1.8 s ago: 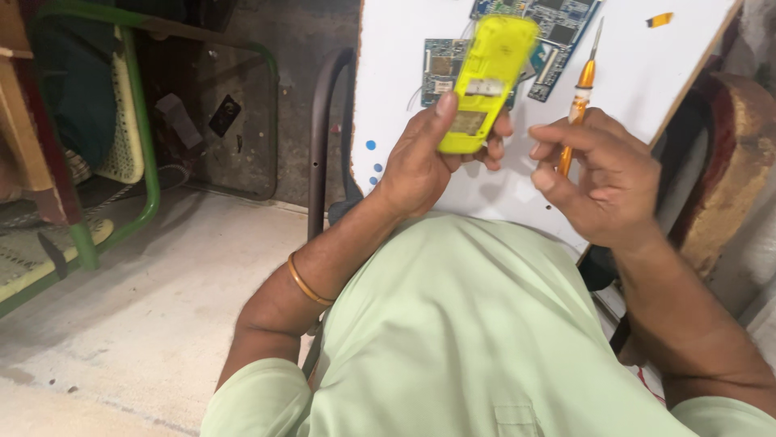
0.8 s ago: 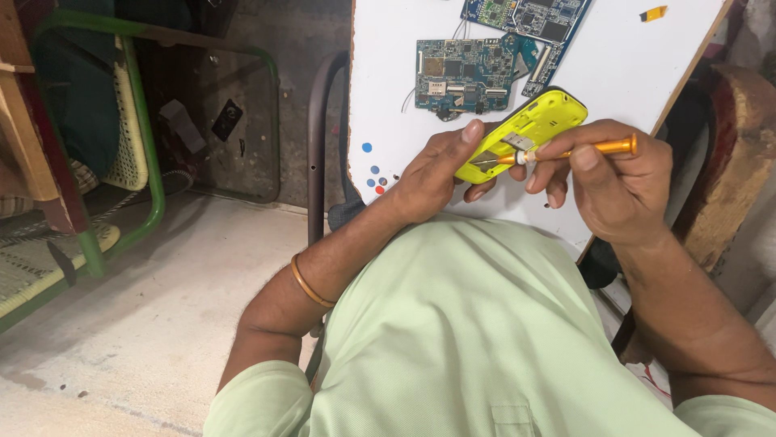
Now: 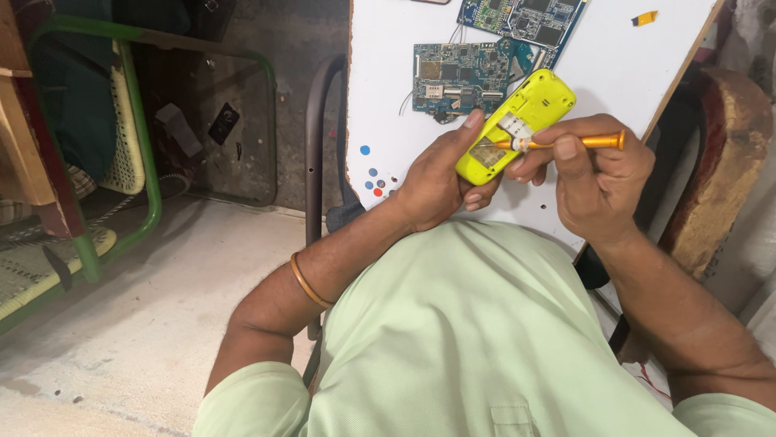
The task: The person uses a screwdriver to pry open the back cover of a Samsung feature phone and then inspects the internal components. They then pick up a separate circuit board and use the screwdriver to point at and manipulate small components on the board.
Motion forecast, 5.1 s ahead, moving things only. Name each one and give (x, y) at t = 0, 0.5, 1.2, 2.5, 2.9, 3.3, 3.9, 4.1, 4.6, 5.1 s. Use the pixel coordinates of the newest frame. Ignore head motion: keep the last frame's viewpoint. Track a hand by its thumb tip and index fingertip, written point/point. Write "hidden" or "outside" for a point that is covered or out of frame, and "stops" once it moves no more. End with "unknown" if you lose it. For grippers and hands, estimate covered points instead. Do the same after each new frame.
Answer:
black and lime Samsung phone: (515, 126) (489, 96) (533, 115) (520, 89) (530, 100) (532, 106) (524, 94) (528, 94) (533, 92) (538, 86)
orange screwdriver: (555, 143) (619, 105) (613, 72) (559, 81) hidden hidden hidden hidden hidden (570, 133)
left hand: (470, 111)/(510, 157) (488, 133)/(480, 66) (505, 167)/(519, 106) (471, 121)/(500, 119) (484, 132)/(509, 135) (487, 143)/(508, 143) (480, 127)/(505, 135) (479, 128)/(505, 133) (481, 132)/(506, 129) (490, 130)/(509, 104)
right hand: (564, 147)/(544, 146) (636, 114)/(610, 113) (562, 124)/(592, 115) (544, 132)/(536, 123) (557, 141)/(540, 134) (567, 144)/(535, 131) (559, 130)/(538, 134) (559, 132)/(538, 136) (562, 134)/(545, 135) (547, 136)/(543, 133)

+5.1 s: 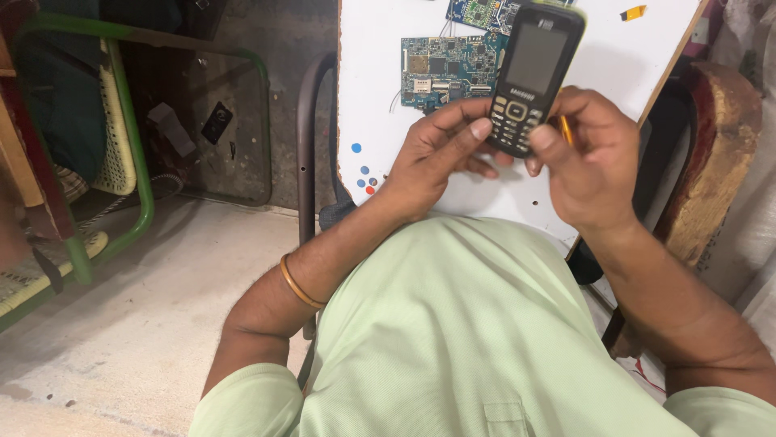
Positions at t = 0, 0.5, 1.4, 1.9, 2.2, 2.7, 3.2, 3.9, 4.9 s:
black and lime Samsung phone: (532, 80) (437, 133) (488, 161) (504, 155) (512, 158) (446, 104) (506, 102) (526, 84) outside
orange screwdriver: (565, 127) (523, 133) (549, 173) (537, 185) (530, 195) (595, 136) (554, 148) (587, 123) outside
left hand: (485, 125)/(504, 99) (429, 149)/(495, 100) (475, 188)/(528, 134) (486, 170)/(527, 147) (492, 164)/(517, 175) (429, 97)/(481, 100) (514, 132)/(514, 105) (482, 136)/(502, 118) (459, 136)/(454, 111)
right hand: (542, 130)/(539, 127) (494, 205)/(493, 155) (548, 177)/(535, 163) (505, 188)/(514, 178) (498, 190)/(511, 181) (613, 132)/(579, 138) (503, 158)/(522, 133) (533, 134)/(540, 109) outside

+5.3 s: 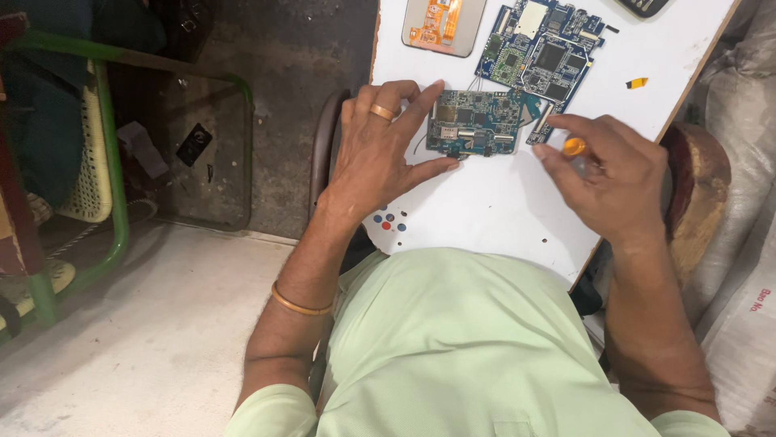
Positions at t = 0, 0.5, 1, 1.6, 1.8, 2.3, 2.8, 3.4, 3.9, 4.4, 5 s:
orange screwdriver: (576, 149) (559, 157) (562, 168) (567, 171) (561, 173) (557, 178) (496, 216) (469, 157) (501, 152) (602, 188) (614, 171)
wide teal circuit board: (474, 123) (468, 135) (484, 127) (487, 125) (485, 124) (485, 126) (415, 89) (428, 103) (431, 100) (468, 158) (513, 153)
narrow teal board with SIM slots: (529, 106) (529, 106) hidden hidden hidden hidden (485, 123) hidden hidden (472, 76) (472, 76)
dark blue L-shaped circuit board: (542, 53) (542, 53) (542, 53) (542, 53) (542, 53) (542, 53) (542, 53) (533, 75) (540, 64) (552, 54) (552, 54)
left hand: (454, 173)/(438, 87) (441, 152)/(427, 113) (443, 123)/(441, 92) (446, 120)/(446, 88) (446, 118)/(447, 84) (444, 118)/(445, 84) (369, 82)/(380, 58) (377, 89)/(389, 66) (376, 89)/(389, 66) (433, 134)/(444, 98) (478, 166)/(476, 102)
right hand: (545, 149)/(560, 126) (532, 140)/(545, 130) (522, 155)/(543, 126) (518, 157)/(548, 127) (517, 164)/(548, 142) (516, 168)/(543, 147) (476, 180)/(482, 177) (449, 143)/(479, 117) (478, 136)/(497, 101) (546, 170)/(560, 137) (545, 156)/(554, 121)

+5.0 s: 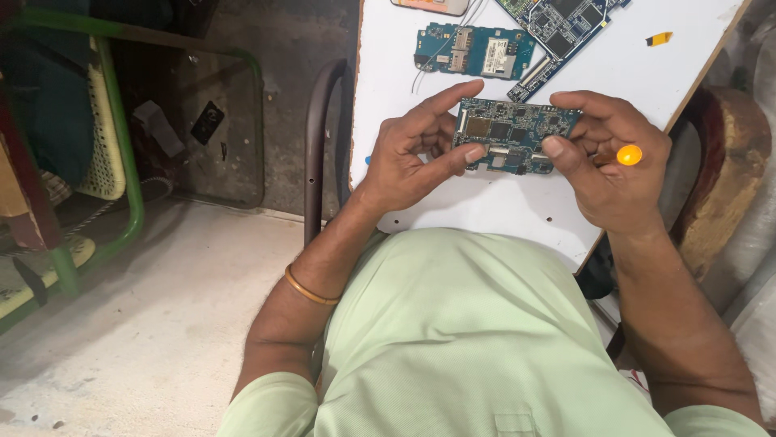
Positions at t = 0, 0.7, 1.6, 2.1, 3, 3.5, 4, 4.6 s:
orange screwdriver: (627, 155) (617, 151) (629, 151) (611, 159) (626, 154) (617, 156) (617, 160) (598, 174)
wide teal circuit board: (515, 137) (511, 139) (503, 137) (501, 130) (515, 132) (508, 131) (508, 139) (513, 121)
left hand: (479, 152)/(475, 83) (492, 186)/(461, 71) (491, 186)/(469, 90) (491, 175)/(463, 85) (445, 133)/(464, 90) (445, 124)/(463, 100) (449, 134)/(452, 122) (458, 123)/(452, 100)
right hand: (551, 140)/(561, 101) (550, 137)/(556, 107) (562, 133)/(562, 89) (542, 152)/(563, 81) (550, 146)/(571, 83) (542, 147)/(563, 89) (541, 152)/(560, 96) (534, 149)/(572, 97)

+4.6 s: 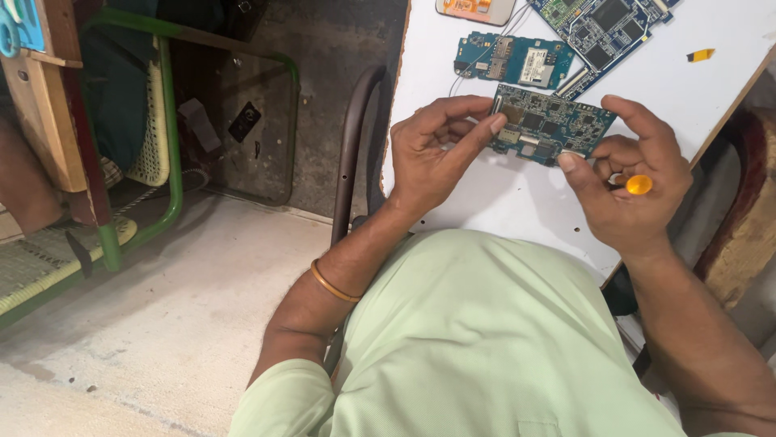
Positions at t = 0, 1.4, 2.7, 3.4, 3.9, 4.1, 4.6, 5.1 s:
orange screwdriver: (633, 185) (676, 156) (660, 151) (641, 167) (647, 162) (654, 158) (658, 157) (702, 169)
wide teal circuit board: (548, 127) (550, 138) (542, 132) (528, 137) (526, 134) (530, 134) (531, 137) (530, 116)
left hand: (493, 127)/(489, 104) (519, 191)/(513, 95) (518, 179)/(502, 94) (512, 154)/(501, 104) (513, 147)/(507, 93) (507, 138)/(511, 95) (501, 138)/(512, 95) (493, 132)/(494, 76)
right hand: (568, 157)/(611, 107) (607, 142)/(607, 95) (584, 142)/(595, 94) (573, 148)/(590, 106) (578, 149)/(597, 90) (584, 147)/(599, 88) (589, 145)/(600, 91) outside/(701, 144)

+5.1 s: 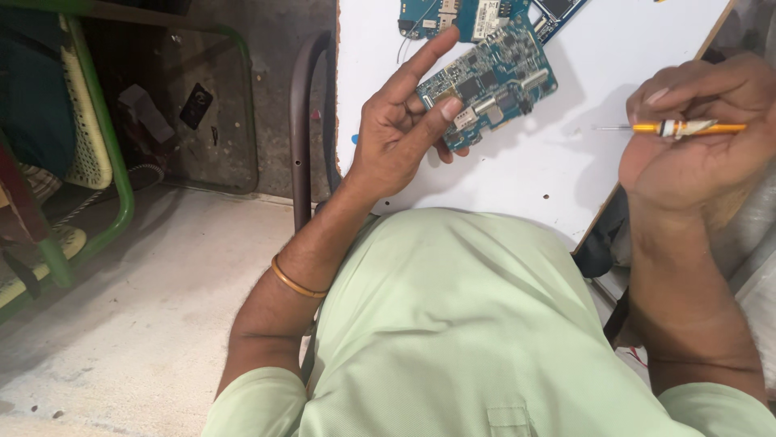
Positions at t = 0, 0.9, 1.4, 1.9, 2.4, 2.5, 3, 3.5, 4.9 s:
orange screwdriver: (673, 127) (565, 140) (612, 117) (610, 116) (568, 145) (545, 151) (537, 151) (540, 149) (583, 136)
left hand: (448, 106)/(445, 40) (452, 100)/(449, 42) (450, 100)/(451, 45) (452, 101)/(452, 46) (453, 95)/(452, 41) (453, 95)/(452, 40) (454, 97)/(450, 43) (455, 98)/(454, 43) (461, 105)/(456, 56)
right hand: (755, 89)/(671, 99) (536, 118)/(547, 103) (585, 94)/(579, 84) (575, 98)/(572, 86) (543, 128)/(550, 113) (523, 138)/(532, 125) (514, 135)/(515, 122) (516, 130)/(520, 121) (553, 117)/(555, 105)

